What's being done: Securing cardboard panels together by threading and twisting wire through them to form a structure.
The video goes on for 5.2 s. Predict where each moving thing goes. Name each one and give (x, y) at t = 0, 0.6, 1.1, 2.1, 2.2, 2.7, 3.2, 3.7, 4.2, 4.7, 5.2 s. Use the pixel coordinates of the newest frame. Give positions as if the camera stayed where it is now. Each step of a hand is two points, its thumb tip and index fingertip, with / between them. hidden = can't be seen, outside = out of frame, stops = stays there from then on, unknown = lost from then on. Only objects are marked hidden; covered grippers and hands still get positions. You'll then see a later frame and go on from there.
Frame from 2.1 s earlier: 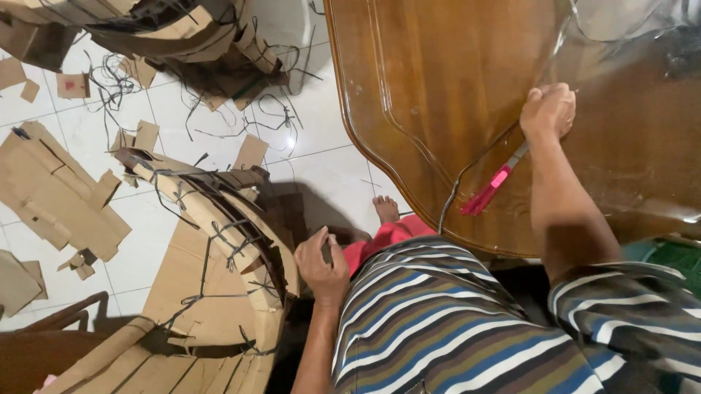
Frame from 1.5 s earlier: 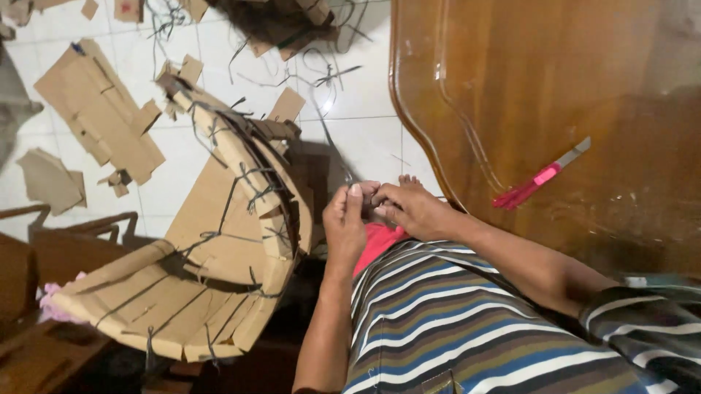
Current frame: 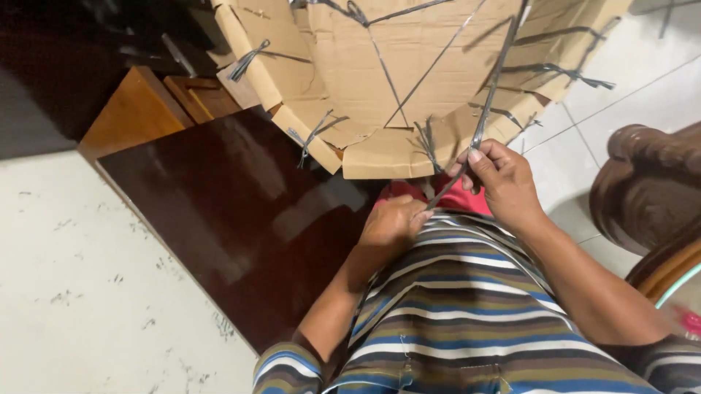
grey plastic twine strip: (482, 126) (382, 121) (366, 111) (378, 123) (380, 109) (369, 107) (295, 65) (265, 82) (290, 123) (310, 124) (339, 118)
left hand: (430, 215)/(422, 221) (396, 152)/(391, 169) (383, 148)/(383, 125) (386, 97)/(387, 93) (371, 71)/(378, 69) (338, 124)/(341, 130) (286, 114)/(293, 118) (277, 110)/(280, 113) (268, 140)/(282, 143) (274, 132)/(290, 136) (314, 103)/(325, 105)
right hand: (470, 149)/(460, 157) (407, 151)/(404, 129) (380, 183)/(375, 195) (386, 187)/(377, 195) (384, 186)/(377, 193) (362, 177)/(361, 192) (317, 143)/(313, 139) (280, 65)/(290, 52) (307, 68)/(317, 93) (306, 87)/(315, 99) (314, 84)/(318, 87)

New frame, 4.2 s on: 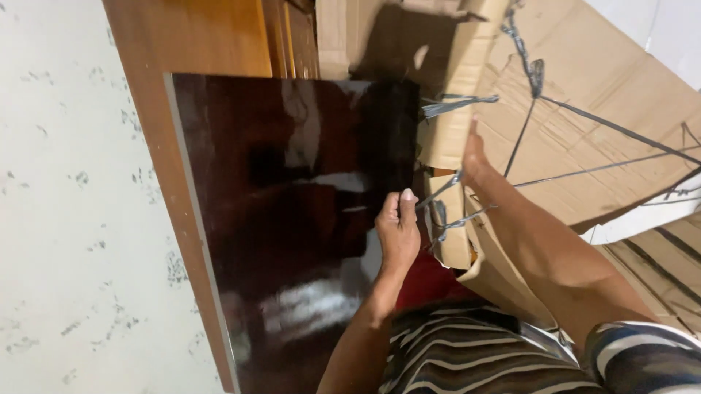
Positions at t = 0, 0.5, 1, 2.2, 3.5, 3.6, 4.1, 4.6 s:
grey plastic twine strip: (440, 189) (458, 194) (478, 195) (419, 166) (445, 152) (438, 150) (456, 146) (465, 146)
left hand: (406, 193)/(415, 202) (401, 170)/(405, 174) (430, 134)/(438, 143) (402, 155)/(403, 154) (441, 156)/(448, 159) (439, 161)/(441, 163) (462, 155)/(454, 162) (456, 157)/(466, 146)
right hand: (474, 121)/(452, 139) (445, 125)/(437, 134) (455, 127)/(449, 127) (455, 177)/(451, 163) (451, 163)/(451, 161) (441, 161)/(443, 156) (452, 156)/(456, 142) (466, 144)/(468, 138)

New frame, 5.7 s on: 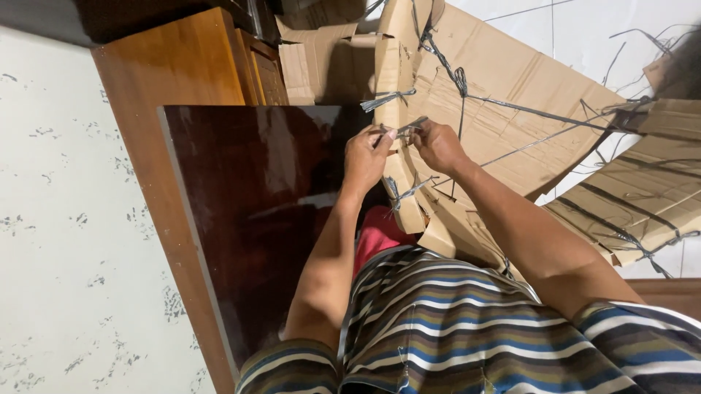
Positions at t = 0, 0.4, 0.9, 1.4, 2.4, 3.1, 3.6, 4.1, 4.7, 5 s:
grey plastic twine strip: (401, 131) (398, 144) (400, 180) (390, 158) (382, 163) (381, 164) (389, 171) (391, 163) (391, 167) (397, 165)
left hand: (393, 133)/(397, 133) (383, 152)/(386, 159) (388, 189)/(391, 185) (380, 171)/(384, 170) (382, 165)/(386, 171) (372, 166)/(365, 154) (385, 180)/(383, 177) (359, 180)/(365, 181) (359, 179)/(362, 180) (365, 161)/(371, 164)
right hand: (409, 137)/(412, 137) (422, 149)/(416, 138) (412, 159)/(404, 148) (432, 139)/(420, 124) (393, 176)/(390, 161) (391, 180)/(393, 179) (386, 174)/(394, 171) (412, 159)/(419, 162) stops

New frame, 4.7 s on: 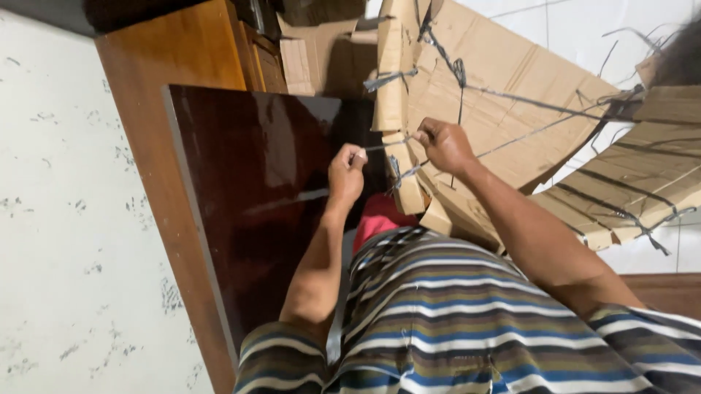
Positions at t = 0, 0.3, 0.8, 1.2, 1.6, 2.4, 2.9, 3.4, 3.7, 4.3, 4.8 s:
grey plastic twine strip: (392, 143) (399, 140) (398, 132) (394, 125) (403, 131) (397, 138) (399, 128) (388, 144) (387, 142) (388, 146) (387, 138)
left hand: (361, 156)/(364, 156) (368, 133)/(373, 136) (392, 137)/(395, 127) (394, 139)/(399, 123) (397, 137)/(402, 133) (388, 134)/(394, 129) (385, 138)/(383, 131) (379, 151)/(381, 145) (382, 150)/(383, 134) (373, 165)/(373, 156) (378, 148)/(378, 133)
right hand: (414, 137)/(417, 141) (419, 136)/(418, 142) (404, 132)/(405, 138) (394, 128)/(396, 133) (410, 111)/(397, 103) (407, 140)/(409, 137) (411, 140)/(407, 128) (396, 150)/(394, 139) stops

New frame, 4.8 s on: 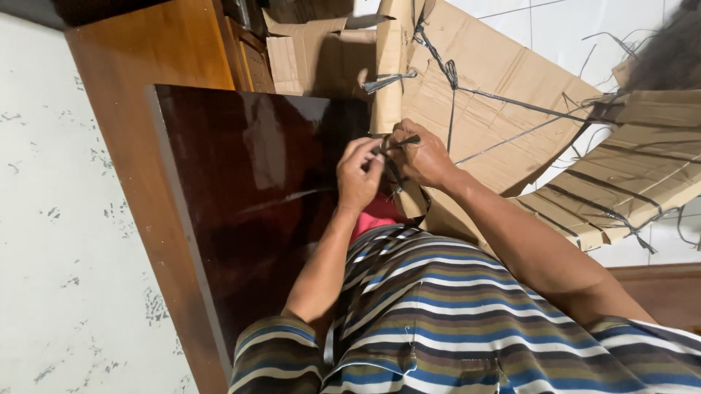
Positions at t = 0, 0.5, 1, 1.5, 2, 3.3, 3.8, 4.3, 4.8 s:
grey plastic twine strip: (387, 146) (390, 141) (397, 144) (401, 144) (399, 142) (386, 137) stops
left hand: (378, 155)/(379, 140) (383, 153)/(377, 151) (377, 156)/(379, 156) (389, 146)/(394, 144) (397, 152)/(401, 144) (389, 158)/(380, 133) (386, 155)/(378, 135) (384, 151)/(386, 147) (388, 153)/(387, 147)
right hand: (391, 155)/(396, 148) (392, 136)/(395, 142) (414, 128)/(407, 139) (416, 133)/(411, 144) (400, 148)/(400, 140) (392, 147)/(394, 141) (392, 154)/(394, 148) (392, 150)/(394, 153) (389, 151)/(390, 155)

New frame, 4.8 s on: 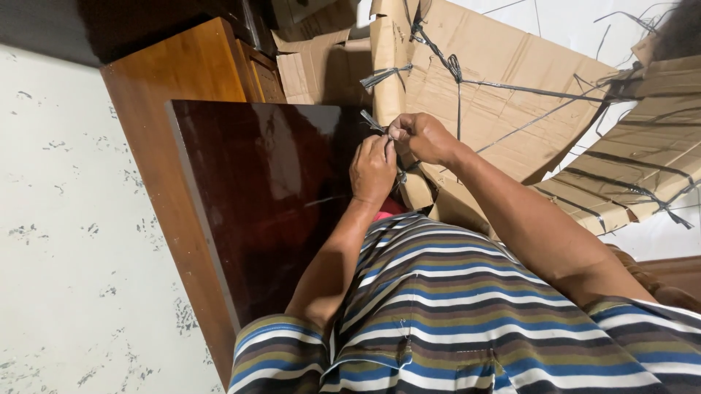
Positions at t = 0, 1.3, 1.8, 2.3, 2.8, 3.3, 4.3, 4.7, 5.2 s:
grey plastic twine strip: (386, 130) (413, 132) (413, 132) hidden hidden hidden hidden hidden hidden
left hand: (389, 142)/(388, 137) (411, 157)/(408, 147) (548, 238)/(559, 213) (626, 247)/(617, 205) (662, 272)/(687, 239) outside outside outside outside
right hand: (391, 140)/(393, 145) (487, 160)/(487, 145) (593, 221)/(590, 208) outside outside outside outside outside outside

